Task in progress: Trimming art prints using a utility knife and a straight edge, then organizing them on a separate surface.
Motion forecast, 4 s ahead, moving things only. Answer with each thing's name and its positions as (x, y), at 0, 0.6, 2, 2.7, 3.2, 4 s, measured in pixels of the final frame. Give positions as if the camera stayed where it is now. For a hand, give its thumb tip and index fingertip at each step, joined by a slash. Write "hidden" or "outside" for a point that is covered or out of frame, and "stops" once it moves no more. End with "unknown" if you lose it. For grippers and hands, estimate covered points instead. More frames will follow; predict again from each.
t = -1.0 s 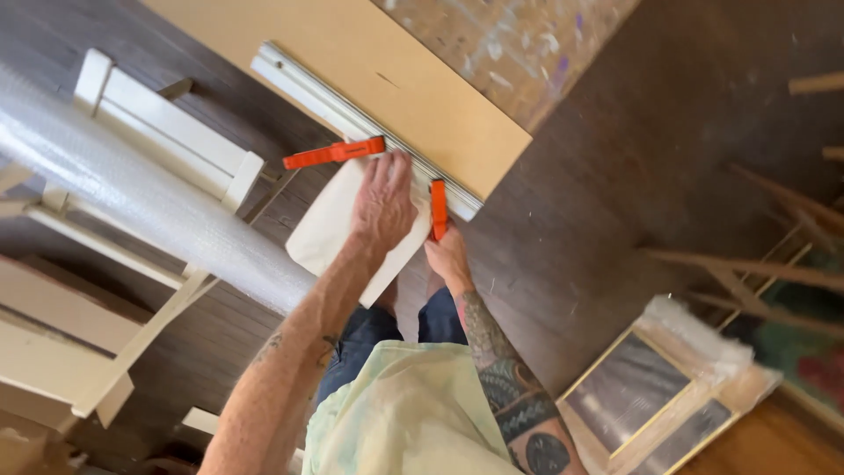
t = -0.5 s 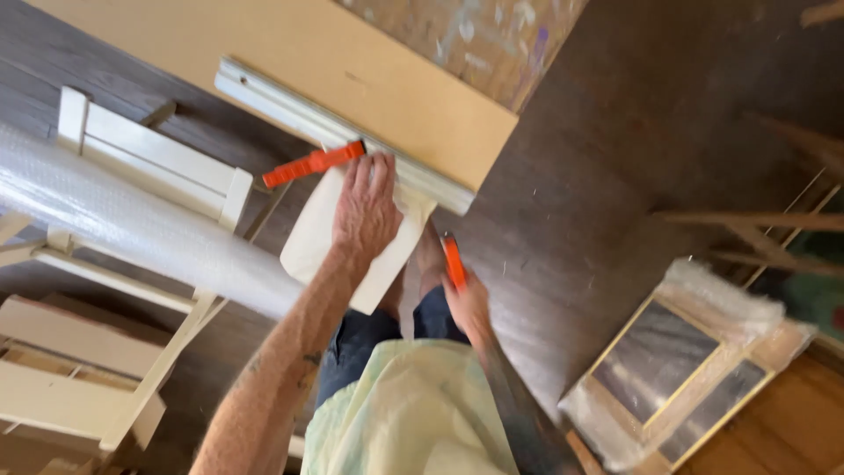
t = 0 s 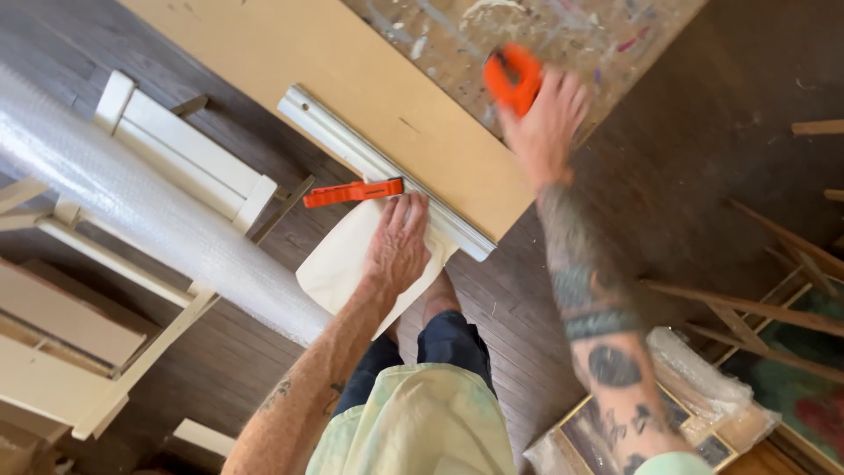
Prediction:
orange spring clamp: (512, 79) (545, 14) stops
orange spring clamp: (355, 193) (355, 193) hidden outside stops
metal straight edge ruler: (386, 172) (386, 172) (386, 172) (386, 173) (391, 161) (471, 69)
cream paper sheet: (363, 264) (373, 262) (373, 262) (366, 264) (373, 269) (415, 274)
left hand: (424, 247)/(423, 195) (381, 212)/(388, 190) unknown
right hand: (497, 115)/(544, 75) (437, 213)/(443, 200) (441, 212)/(446, 203) (425, 217)/(439, 197) (448, 205)/(458, 192) (477, 206)/(475, 197)

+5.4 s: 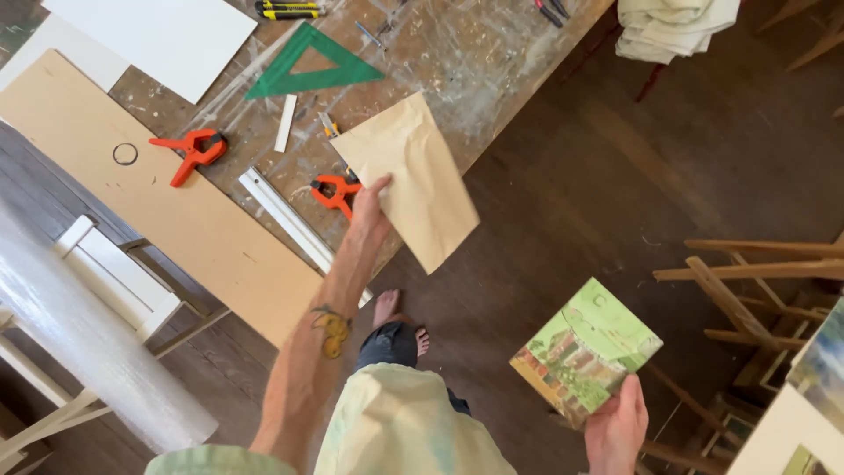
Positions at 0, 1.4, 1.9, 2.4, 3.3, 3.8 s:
cream paper sheet: (411, 178) (423, 110) (422, 95) (422, 95) (422, 95) hidden
small green art print: (585, 351) (614, 230) (654, 163) outside outside outside
left hand: (392, 177)/(390, 169) (422, 107)/(389, 80) (610, 78)/(618, 103) (819, 177)/(827, 192) outside outside
right hand: (631, 376)/(620, 364) (664, 228)/(667, 241) (705, 182)/(693, 176) outside (796, 434)/(787, 428) (809, 435)/(802, 436)

